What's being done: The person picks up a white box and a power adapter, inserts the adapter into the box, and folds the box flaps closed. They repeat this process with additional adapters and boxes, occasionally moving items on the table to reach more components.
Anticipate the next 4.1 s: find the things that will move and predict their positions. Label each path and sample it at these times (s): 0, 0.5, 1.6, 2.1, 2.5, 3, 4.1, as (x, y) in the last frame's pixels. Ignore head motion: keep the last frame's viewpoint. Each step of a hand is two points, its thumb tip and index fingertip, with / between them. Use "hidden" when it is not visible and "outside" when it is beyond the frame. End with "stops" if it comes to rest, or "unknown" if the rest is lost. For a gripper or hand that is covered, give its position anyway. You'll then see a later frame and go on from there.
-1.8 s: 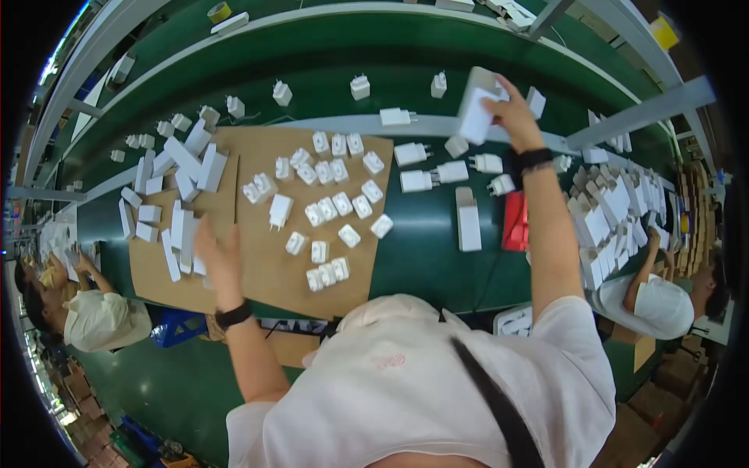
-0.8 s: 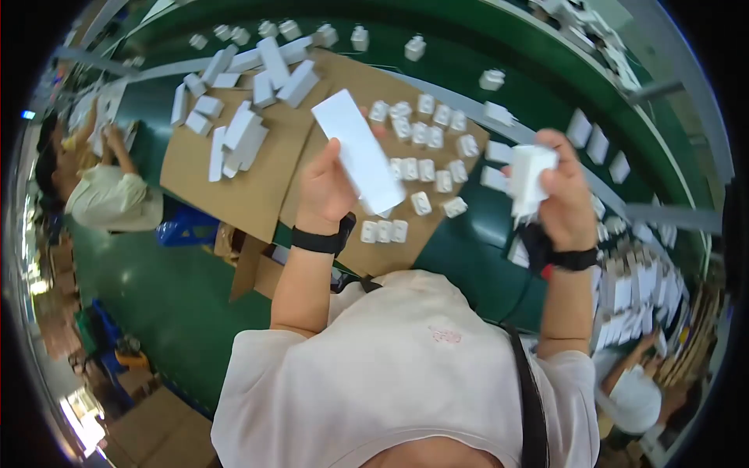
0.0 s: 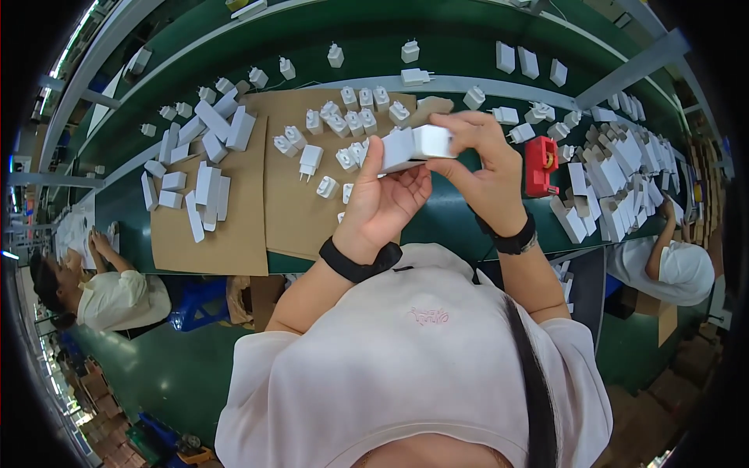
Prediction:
white cardboard box: (398, 150) (461, 60) hidden hidden hidden (539, 91) hidden
white cardboard box: hidden hidden (206, 168) (218, 171) (349, 174) (385, 174) (440, 83)
white power adapter: (410, 51) (410, 51) (434, 65) (450, 55) (451, 108) (437, 128) hidden
left hand: (367, 138)/(409, 146) (309, 147)/(322, 143) (214, 168)/(196, 167) (190, 188)/(205, 161) (312, 192)/(346, 184) (346, 195)/(375, 182) (314, 126)/(311, 121)
right hand: (440, 162)/(460, 138) (464, 53)/(475, 16) (418, 55)/(428, 57) (462, 45)/(440, 38) (471, 124)/(466, 79) (454, 167)/(480, 139) (426, 72)/(439, 36)

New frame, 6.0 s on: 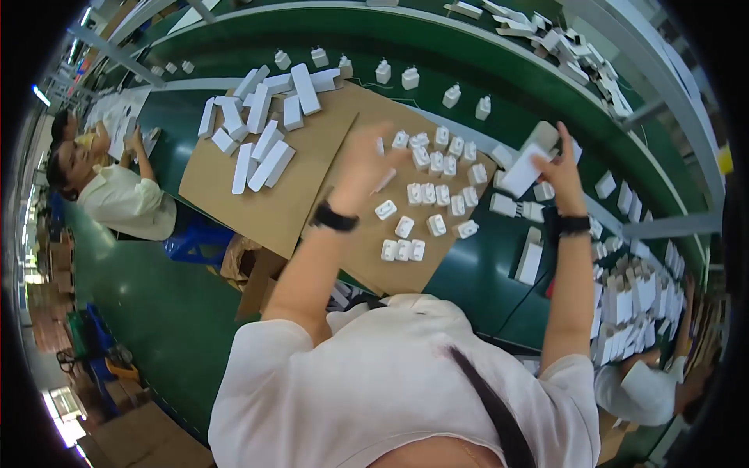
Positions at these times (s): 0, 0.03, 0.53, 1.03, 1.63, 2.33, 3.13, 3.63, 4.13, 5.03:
white cardboard box: (529, 160) (537, 151) (557, 138) stops
white cardboard box: hidden hidden (302, 86) (390, 168) (441, 196) (481, 183) (583, 157) stops
white cardboard box: (325, 80) (325, 80) (325, 80) (325, 80) (325, 80) (325, 80) (345, 84) (419, 173) (438, 202) (537, 142)
white power adapter: (483, 108) (483, 108) (483, 108) (480, 108) (471, 180) hidden hidden hidden hidden hidden
white power adapter: (452, 96) (452, 96) (452, 96) (452, 96) (452, 96) (452, 96) (469, 110) (487, 126) (477, 164) hidden
left hand: (404, 153)/(388, 127) (379, 138)/(362, 118) (312, 101)/(290, 91) (393, 174)/(379, 143) (441, 221)/(438, 180) (458, 177)/(458, 146) (343, 110)/(336, 97) (426, 209)/(415, 175) (443, 231)/(433, 189) (297, 119)/(278, 115)
right hand: (535, 158)/(555, 127) (541, 148)/(561, 123) (504, 118)/(497, 97) (500, 115)/(499, 106) (488, 194)/(493, 172) (476, 167)/(496, 122) (491, 122)/(490, 119) (502, 127)/(512, 110) (483, 183)/(499, 168) (542, 128)/(551, 120)

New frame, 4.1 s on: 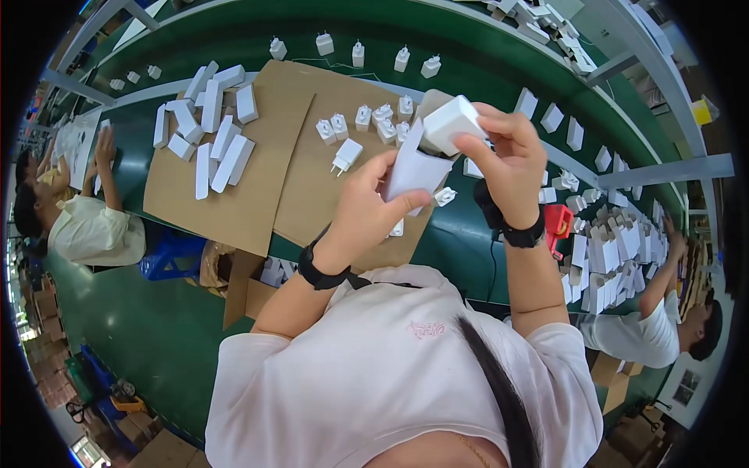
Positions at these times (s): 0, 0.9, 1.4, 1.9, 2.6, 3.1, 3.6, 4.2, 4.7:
white cardboard box: (417, 167) (503, 100) (537, 111) stops
white cardboard box: (247, 103) (247, 103) (265, 82) (371, 85) (413, 121) (513, 106) stops
white cardboard box: (234, 163) (234, 163) (234, 163) (234, 163) (234, 163) (241, 147) (245, 135) (374, 147) (417, 178)
white power adapter: (431, 67) (431, 67) (437, 56) (449, 35) (412, 120) hidden hidden hidden hidden
white power adapter: (401, 60) (401, 60) (401, 60) (401, 60) (401, 60) (401, 60) (430, 98) (486, 191) (495, 206)
left hand: (426, 197)/(407, 155) (251, 107)/(231, 107) (280, 90)/(253, 85) (367, 110)/(341, 82) (424, 152)/(393, 110) (244, 164)/(226, 138) (251, 147)/(243, 140) (376, 143)/(382, 116) (474, 221)/(448, 162)
right hand: (465, 142)/(480, 124) (506, 86)/(515, 77) (456, 74)/(456, 75) (471, 55)/(481, 38) (453, 118)/(467, 72) (513, 92)/(526, 84) (458, 79)/(459, 78) (512, 184)/(514, 170) (521, 217)/(523, 220)

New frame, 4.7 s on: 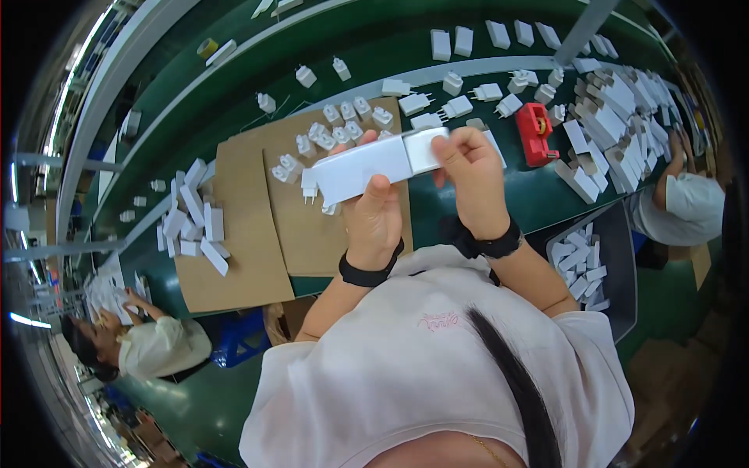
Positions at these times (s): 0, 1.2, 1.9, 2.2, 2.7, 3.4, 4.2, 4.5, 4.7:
white cardboard box: (363, 168) (473, 36) stops
white cardboard box: (214, 257) (208, 259) (268, 192) (315, 176) (337, 157) (417, 33) (428, 31) stops
white cardboard box: (214, 222) (214, 222) (214, 222) (214, 222) (214, 222) (215, 211) (194, 207) (254, 161) (290, 151)
white power adapter: (342, 69) (358, 79) (345, 94) (365, 143) hidden hidden hidden hidden hidden
white power adapter: (305, 76) (305, 76) (305, 76) (305, 76) (305, 76) (305, 76) (346, 55) (311, 48) (262, 65)
left hand: (379, 180)/(344, 144) (223, 254)/(212, 262) (252, 199)/(265, 174) (299, 174)/(322, 150) (325, 150)/(360, 130) (222, 222)/(206, 236) (209, 214)/(204, 210) (273, 176)/(256, 166) (307, 164)/(277, 156)
right hand: (440, 144)/(452, 145) (356, 72)/(343, 65) (324, 79)/(324, 65) (366, 163)/(360, 111) (364, 180)/(344, 125) (415, 18)/(419, 18) (371, 55)/(356, 47) (346, 54)/(344, 45) (324, 52)/(323, 37)

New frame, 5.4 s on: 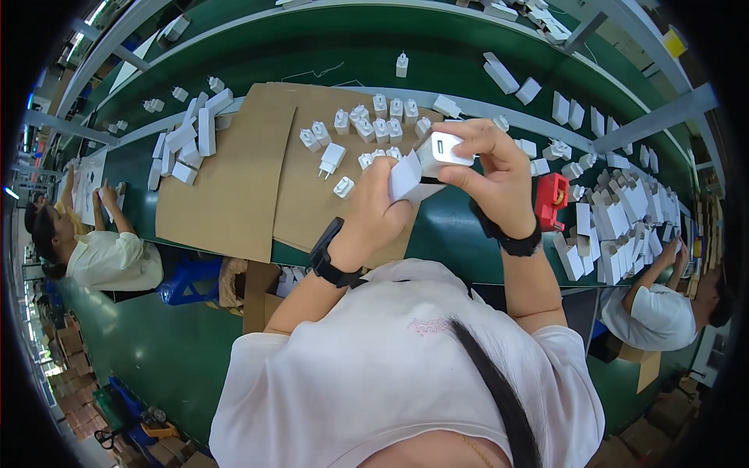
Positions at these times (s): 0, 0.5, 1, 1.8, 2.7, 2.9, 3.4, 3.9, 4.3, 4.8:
white cardboard box: (412, 178) (415, 127) (465, 105) (510, 88) stops
white cardboard box: (206, 131) (206, 131) (197, 129) (387, 128) (499, 76) (490, 74) stops
white cardboard box: hidden hidden hidden (191, 124) (198, 123) (186, 153) (271, 171) (376, 156) (415, 207) (416, 208)
white power adapter: (401, 66) (401, 66) (401, 66) (413, 94) hidden hidden hidden hidden hidden hidden
white power adapter: (379, 104) (379, 104) (379, 104) (379, 104) (379, 104) (379, 104) (378, 89) (467, 110) (478, 165) (459, 182)
left hand: (399, 197)/(399, 168) (361, 147)/(359, 118) (210, 133)/(190, 131) (390, 140)/(375, 104) (203, 143)/(189, 148) (212, 164)/(198, 166) (301, 187)/(268, 179) (394, 184)/(380, 145) (387, 217)/(424, 188) (377, 194)/(426, 190)
right hand: (442, 172)/(459, 145) (417, 121)/(429, 77) (417, 50)/(432, 44) (414, 108)/(429, 84) (490, 66)/(496, 57) (429, 67)/(428, 46) (384, 86)/(386, 79) (467, 129)/(491, 90) (480, 192)/(510, 150) (465, 208)/(469, 178)

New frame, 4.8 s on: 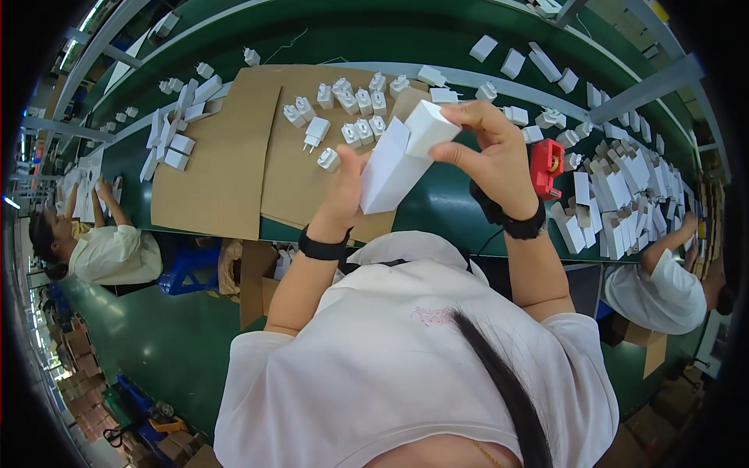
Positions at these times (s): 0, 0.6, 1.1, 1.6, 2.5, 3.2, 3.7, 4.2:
white cardboard box: (392, 167) (407, 50) (460, 51) stops
white cardboard box: hidden hidden (196, 113) (285, 120) (372, 99) (423, 42) (424, 35) (424, 35)
white cardboard box: hidden (201, 142) (201, 142) (201, 142) (201, 142) (201, 142) (206, 131) (279, 77)
white power adapter: (399, 85) (399, 85) (399, 85) (393, 68) (377, 61) hidden hidden hidden
white power adapter: (432, 76) (432, 76) (432, 76) (432, 76) (432, 76) (432, 76) (422, 72) (318, 43)
left hand: (346, 149)/(404, 149) (267, 96)/(258, 95) (195, 117)/(194, 104) (291, 114)/(280, 108) (376, 98)/(360, 85) (291, 108)/(276, 94) (217, 139)/(204, 141) (277, 76)/(291, 69)
right hand: (437, 156)/(440, 125) (411, 43)/(417, 22) (406, 56)/(400, 39) (404, 72)/(404, 61) (378, 66)/(383, 50) (413, 38)/(424, 22) (431, 83)/(421, 67) (334, 53)/(351, 37)

